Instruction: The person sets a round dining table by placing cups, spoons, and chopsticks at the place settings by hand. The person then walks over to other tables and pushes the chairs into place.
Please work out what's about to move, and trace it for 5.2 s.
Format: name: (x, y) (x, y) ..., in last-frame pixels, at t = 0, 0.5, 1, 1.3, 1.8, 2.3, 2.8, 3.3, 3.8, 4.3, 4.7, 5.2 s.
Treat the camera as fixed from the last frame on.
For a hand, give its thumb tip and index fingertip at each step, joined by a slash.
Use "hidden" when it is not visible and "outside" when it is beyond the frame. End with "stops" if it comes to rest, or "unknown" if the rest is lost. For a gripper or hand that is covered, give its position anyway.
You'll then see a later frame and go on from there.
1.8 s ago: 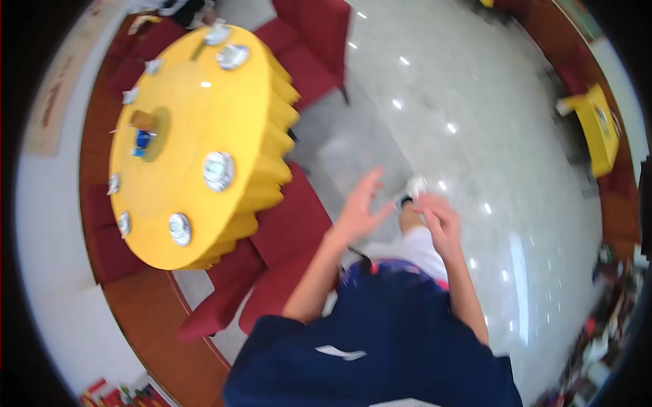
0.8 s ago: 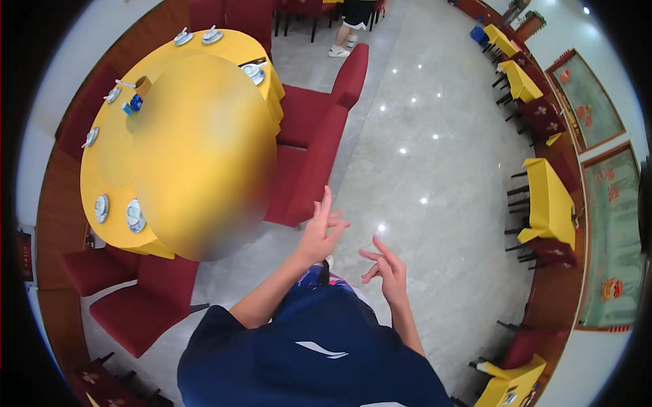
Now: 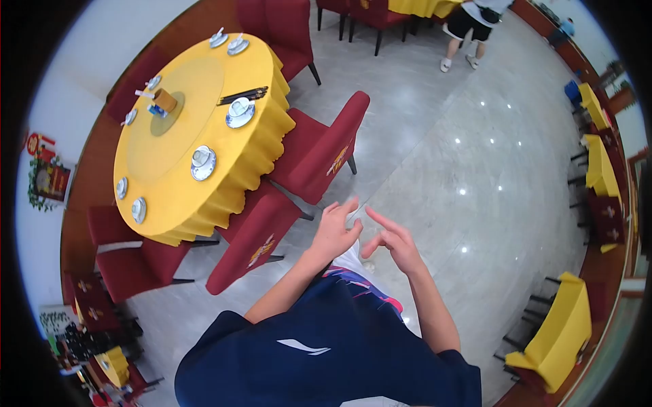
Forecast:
bundle of black chopsticks: (242, 97) (242, 97) (242, 97) (242, 97) (242, 97) (236, 101) (235, 104) (238, 100) (239, 97) (243, 96) (245, 95) (248, 83)
left hand: (357, 225)/(356, 202) (371, 87)/(345, 73) (342, 82)/(325, 84) (323, 93)/(323, 99) (266, 85)/(260, 95) (252, 81)/(242, 88) (249, 84)/(238, 93) (253, 83)/(243, 90) (254, 84)/(245, 90) (251, 88)/(244, 91) (252, 87)/(247, 89) (256, 70)/(249, 78)
right hand: (384, 235)/(366, 240) (416, 102)/(403, 97) (372, 46)/(364, 48) (347, 36)/(344, 42) (298, 27)/(297, 33) (256, 26)/(257, 32) (244, 28)/(243, 33) (262, 33)/(262, 38) (263, 34)/(264, 39) (264, 37)/(266, 42) stops

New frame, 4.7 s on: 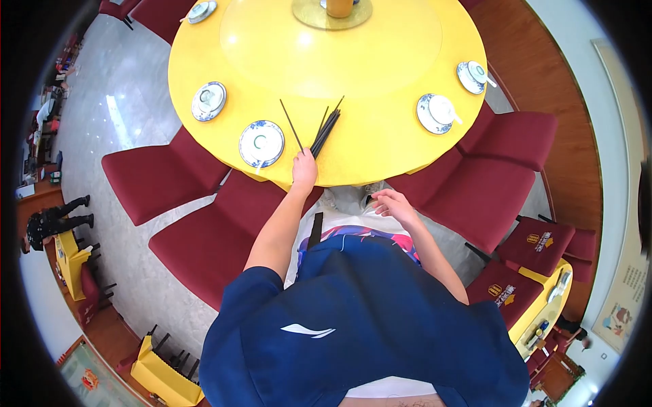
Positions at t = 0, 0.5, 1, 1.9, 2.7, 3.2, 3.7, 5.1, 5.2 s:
bundle of black chopsticks: (321, 138) (329, 148) (356, 156) (367, 135) (360, 129) (374, 124) (382, 121) (331, 184) (337, 183)
left hand: (309, 161)/(305, 153) (321, 176)/(312, 161) (350, 199)/(346, 182) (372, 178)/(365, 147) (371, 129)/(369, 125) (382, 114)/(382, 115) (384, 131)/(380, 126) (349, 201)/(351, 196) (353, 195)/(354, 192)
right hand: (380, 197)/(373, 196) (378, 194)/(371, 193) (349, 146)/(347, 149) (366, 116)/(363, 127) (360, 117)/(369, 121) (368, 109)/(376, 110) (379, 89)/(383, 103) (353, 181)/(349, 182) (360, 190)/(356, 190)

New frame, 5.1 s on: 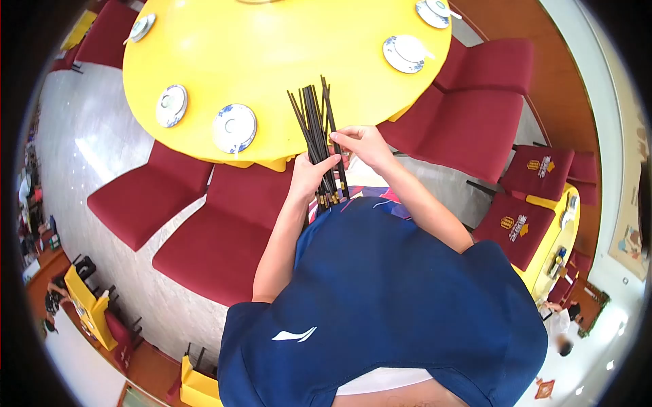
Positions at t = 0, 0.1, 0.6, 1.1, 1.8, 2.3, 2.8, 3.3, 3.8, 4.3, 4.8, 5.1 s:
bundle of black chopsticks: (317, 146) (324, 143) (357, 112) (364, 98) (365, 111) (352, 155) (287, 248) (257, 230) (222, 198) (195, 170) (199, 167) (201, 162)
pair of black chopsticks: (334, 137) (338, 138) (364, 97) (402, 65) (396, 60) stops
pair of black chopsticks: hidden hidden hidden hidden hidden hidden (287, 215) (269, 195) (239, 159) (218, 129) (226, 123) (232, 122)
left hand: (339, 155)/(340, 150) (341, 149)/(342, 145) (373, 109)/(372, 108) (378, 95)/(374, 98) (376, 105)/(371, 106) (371, 163)/(368, 158) (301, 251)/(302, 240) (269, 230)/(270, 224) (232, 196)/(234, 191) (204, 168)/(209, 166) (203, 162)/(208, 159) (209, 159)/(212, 158)
right hand: (337, 134)/(334, 137) (347, 141)/(343, 143) (392, 142)/(388, 147) (422, 91)/(419, 96) (426, 81)/(420, 87) (357, 131)/(354, 139) (282, 223)/(286, 224) (253, 186)/(258, 189) (222, 122)/(224, 122) (209, 88)/(213, 89) (227, 85)/(230, 86) (235, 85)/(236, 87)

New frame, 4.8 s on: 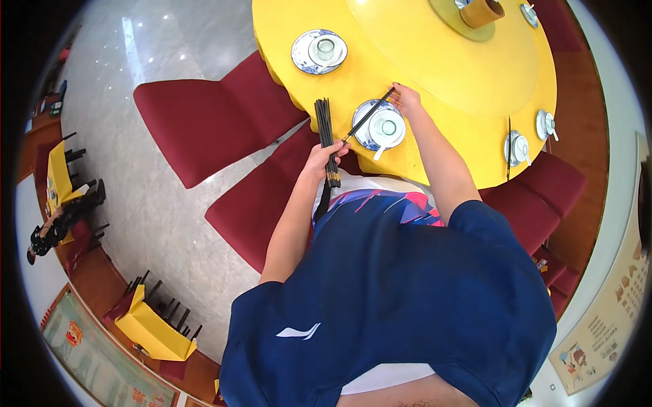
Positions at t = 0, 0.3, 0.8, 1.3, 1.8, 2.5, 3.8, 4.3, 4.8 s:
bundle of black chopsticks: (328, 142) (330, 137) (335, 132) (302, 141) (303, 138) (270, 127) hidden hidden hidden
pair of black chopsticks: hidden hidden hidden hidden (321, 128) (319, 95) hidden hidden hidden
left hand: (340, 143)/(342, 141) (344, 142)/(344, 142) (348, 140)/(346, 138) (312, 146)/(317, 149) (312, 145)/(316, 146) (281, 127)/(287, 122) unknown
right hand: (394, 83)/(393, 84) (398, 87)/(396, 88) (398, 84)/(394, 87) (360, 95)/(361, 95) (326, 100)/(327, 104) (345, 64)/(343, 68) unknown

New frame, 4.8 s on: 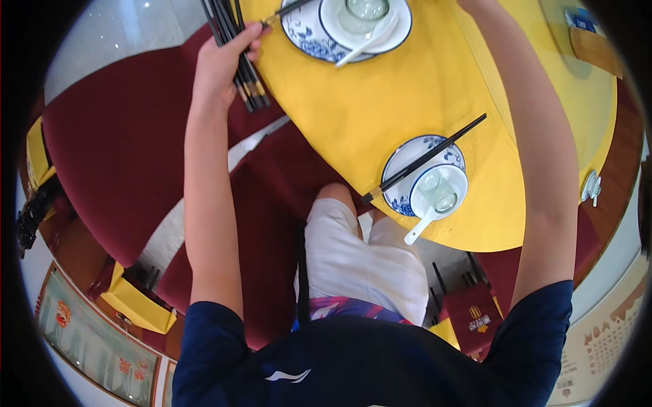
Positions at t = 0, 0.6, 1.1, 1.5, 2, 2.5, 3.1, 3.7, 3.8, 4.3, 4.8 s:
bundle of black chopsticks: hidden (188, 162) (475, 363) (464, 374) (450, 376) (494, 360) (528, 332) (542, 329) (547, 326) (572, 301) (588, 283)
pair of black chopsticks: hidden hidden (512, 391) (488, 402) (475, 401) (512, 368) (553, 344) (568, 329) (569, 327) (588, 300) (609, 277)

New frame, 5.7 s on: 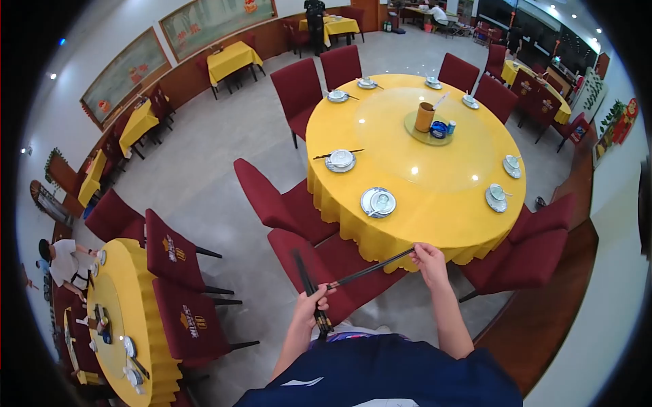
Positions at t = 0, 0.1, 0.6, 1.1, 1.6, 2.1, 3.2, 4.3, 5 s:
bundle of black chopsticks: (312, 295) (313, 289) (313, 247) (339, 208) (344, 210) (388, 241) (506, 242) (494, 225) (473, 294)
pair of black chopsticks: (373, 269) (374, 267) (372, 230) (373, 193) stops
left hand: (322, 286)/(327, 285) (325, 287)/(330, 285) (327, 243)/(329, 243) (348, 204)/(347, 207) (350, 206)/(349, 208) (394, 240)/(397, 242) (513, 244)/(512, 246) (497, 227)/(496, 232) (473, 287)/(473, 296)
right hand: (419, 246)/(415, 245) (419, 241)/(416, 240) (413, 209)/(411, 210) (396, 177)/(395, 180) (395, 182)/(396, 184) (425, 217)/(424, 218) (526, 234)/(522, 237) (501, 229)/(496, 231) (480, 319)/(476, 327)

